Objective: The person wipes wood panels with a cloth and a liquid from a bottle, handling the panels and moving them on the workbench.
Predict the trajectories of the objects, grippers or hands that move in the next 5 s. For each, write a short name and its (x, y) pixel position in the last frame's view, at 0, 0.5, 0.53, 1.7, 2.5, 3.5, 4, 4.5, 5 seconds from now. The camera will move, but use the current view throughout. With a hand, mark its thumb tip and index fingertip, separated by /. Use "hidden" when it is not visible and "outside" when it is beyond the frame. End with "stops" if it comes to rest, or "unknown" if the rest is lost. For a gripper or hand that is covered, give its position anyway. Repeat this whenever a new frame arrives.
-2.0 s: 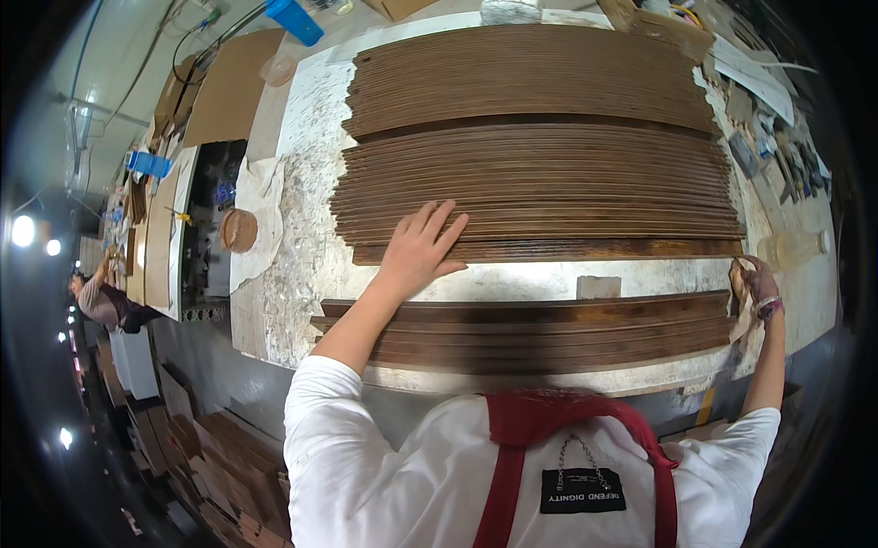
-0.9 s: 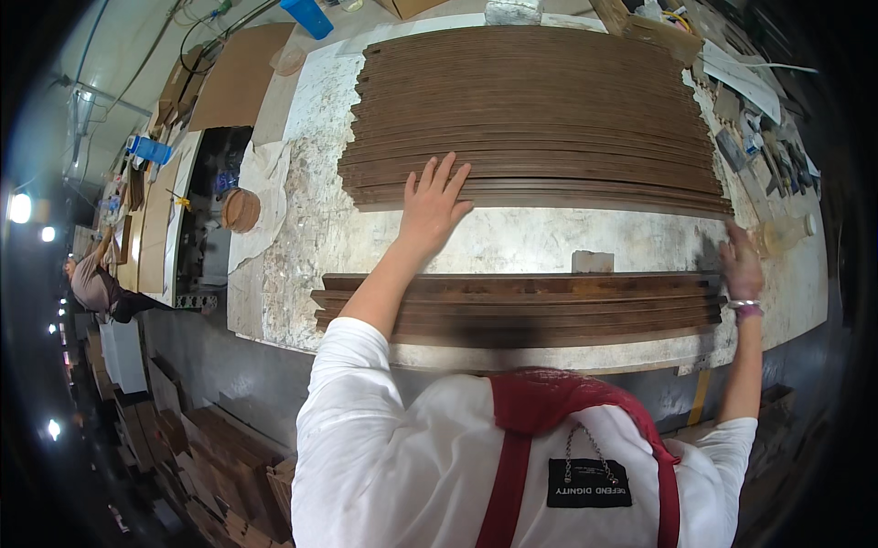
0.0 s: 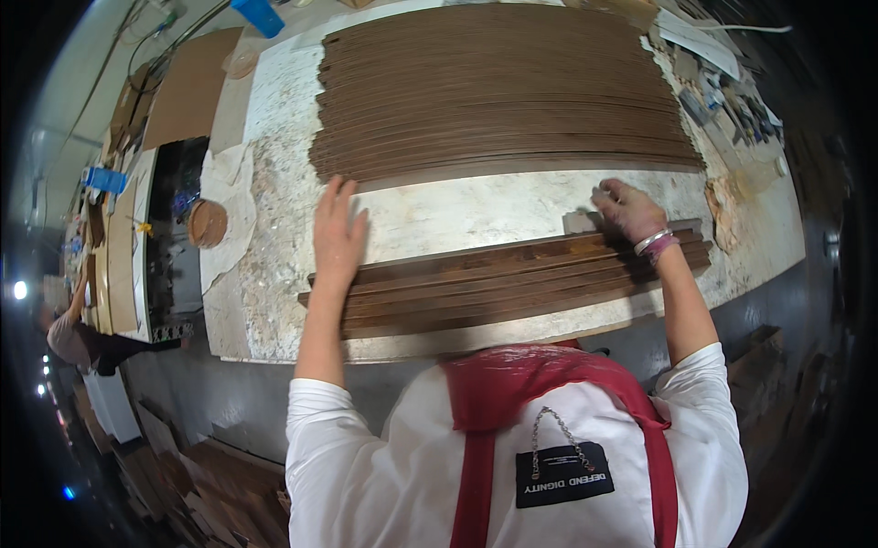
stained beige cloth: (723, 210) (723, 201) (712, 193) (751, 278) (780, 255) (759, 259) (741, 271) (702, 116) (693, 112)
clear bottle with white cap: (759, 174) (759, 174) (759, 174) (759, 174) (761, 212) (743, 180) (753, 172) stops
left hand: (364, 212)/(352, 184) (360, 199)/(339, 160) (356, 203)/(335, 163) (745, 231)/(740, 225) (741, 207)/(764, 200) (738, 197)/(754, 208) (744, 184)/(743, 145) (575, 113)/(569, 88) (579, 109)/(572, 86)
right hand: (598, 199)/(610, 188) (713, 205)/(727, 199) (708, 203)/(722, 196) (740, 276)/(726, 256) (777, 268)/(766, 248) (761, 272)/(749, 253) (756, 281)/(745, 263) (662, 121)/(654, 114) (667, 119)/(661, 114)

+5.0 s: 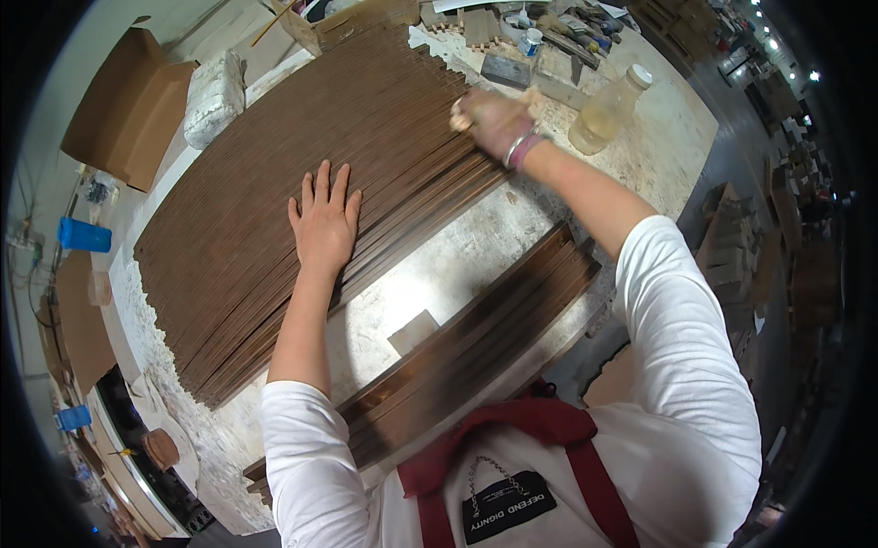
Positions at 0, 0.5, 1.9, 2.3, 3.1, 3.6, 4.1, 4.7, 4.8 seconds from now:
stained beige cloth: (483, 110) (472, 109) (388, 189) (283, 255) (257, 265) (221, 297) (204, 319) (253, 269) (242, 274)
right hand: (472, 122)/(462, 120) (477, 118)/(470, 111) (373, 218)/(362, 212) (290, 280)/(277, 276) (258, 307)/(259, 309) (231, 335)/(233, 335) (211, 355)/(208, 358) (252, 314)/(253, 313) (241, 312)/(241, 314)

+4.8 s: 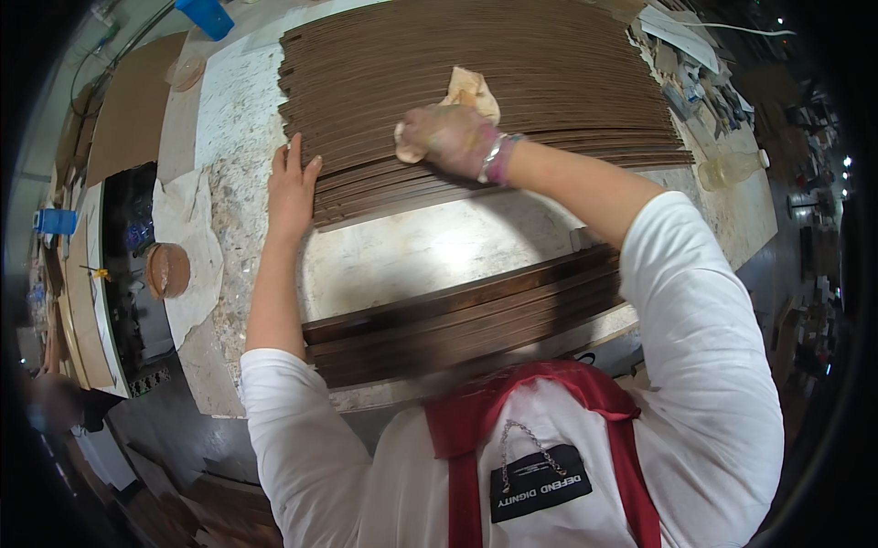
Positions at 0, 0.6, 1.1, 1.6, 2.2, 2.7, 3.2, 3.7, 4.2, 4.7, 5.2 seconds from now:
stained beige cloth: (460, 104) (505, 101) (548, 109) (478, 104) (444, 113) (552, 122) (592, 115) (523, 121) (534, 110) (577, 109) (498, 122)
left hand: (313, 159)/(294, 137) (313, 160)/(296, 138) (315, 161)/(298, 138) (315, 163)/(297, 139) (318, 161)/(302, 137) (316, 159)/(301, 135) (309, 158)/(297, 135) (325, 152)/(311, 124) stops
right hand: (428, 138)/(422, 141) (485, 128)/(481, 126) (505, 125)/(496, 125) (427, 143)/(424, 142) (387, 154)/(381, 153) (489, 127)/(483, 126) (543, 119)/(539, 117) (470, 125)/(466, 123) (487, 122)/(487, 120) (540, 114)/(543, 109) (445, 133)/(449, 125)

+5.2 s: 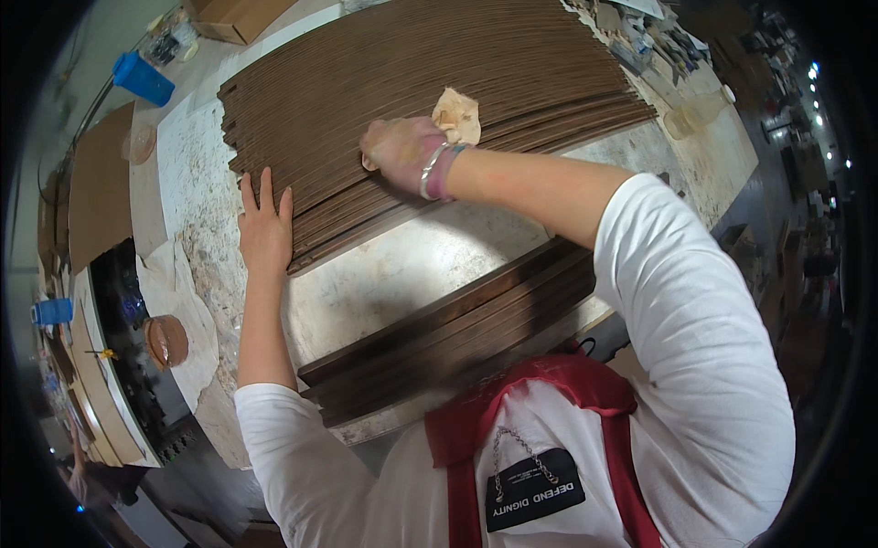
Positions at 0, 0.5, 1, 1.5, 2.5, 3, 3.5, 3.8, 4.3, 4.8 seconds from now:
stained beige cloth: (446, 123) (538, 104) (495, 113) (546, 104) (475, 100) (531, 89) (539, 92) (518, 97) (528, 86) (549, 97)
left hand: (287, 192)/(265, 168) (321, 186)/(303, 155) unknown
right hand: (395, 148)/(397, 139) (530, 101)/(532, 94) (439, 144)/(428, 141) (550, 109)/(540, 95) (445, 151)/(444, 152) (492, 134)/(501, 132) (546, 106)/(550, 104) (497, 130)/(490, 132) (504, 128)/(506, 132) (505, 128)/(501, 129)

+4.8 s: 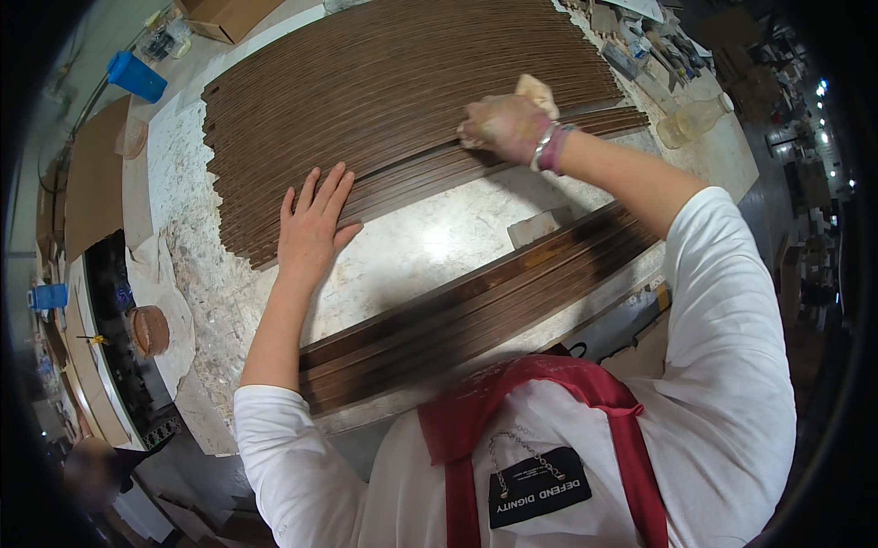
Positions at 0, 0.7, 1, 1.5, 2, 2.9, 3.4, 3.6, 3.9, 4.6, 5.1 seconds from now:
stained beige cloth: (521, 101) (513, 101) (495, 97) (507, 109) (460, 95) (408, 118) (475, 120) (380, 146) (493, 127) (640, 146) (662, 198)
right hand: (474, 134)/(470, 135) (465, 140)/(462, 142) (466, 137)/(461, 133) (490, 118)/(483, 112) (441, 140)/(437, 141) (366, 159)/(374, 161) (408, 137)/(409, 140) (327, 178)/(324, 177) (416, 129)/(425, 128) (650, 118)/(648, 102) (698, 193)/(675, 176)

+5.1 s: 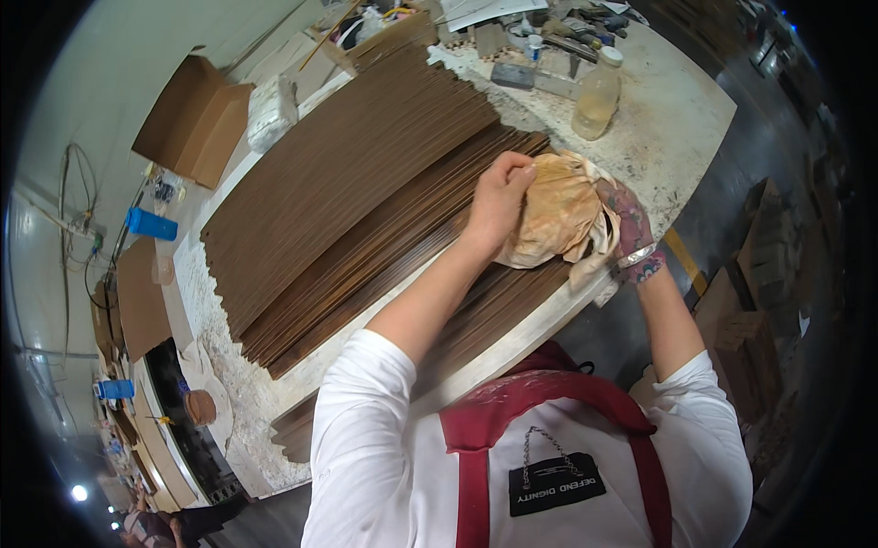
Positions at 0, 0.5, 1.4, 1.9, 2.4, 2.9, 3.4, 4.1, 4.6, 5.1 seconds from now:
stained beige cloth: (556, 212) (635, 199) (634, 204) (636, 197) (646, 222) (479, 146) (352, 207) (341, 230) (333, 227) (257, 304)
clear bottle with white cap: (597, 96) (597, 96) (602, 101) (602, 120) (584, 89) stops
left hand: (534, 169)/(537, 168) (590, 91)/(545, 65) (610, 137)/(635, 140) (608, 137)/(632, 130) (599, 102)/(568, 73) (273, 299)/(245, 270) (276, 305)/(261, 286) unknown
right hand: (599, 185)/(577, 176) (652, 189)/(637, 181) (662, 186)/(641, 177) (674, 192)/(648, 178) (670, 210)/(651, 203) (471, 142)/(472, 121) (361, 210)/(351, 211) (345, 243)/(345, 245) (347, 232)/(341, 228) (250, 331)/(251, 332)

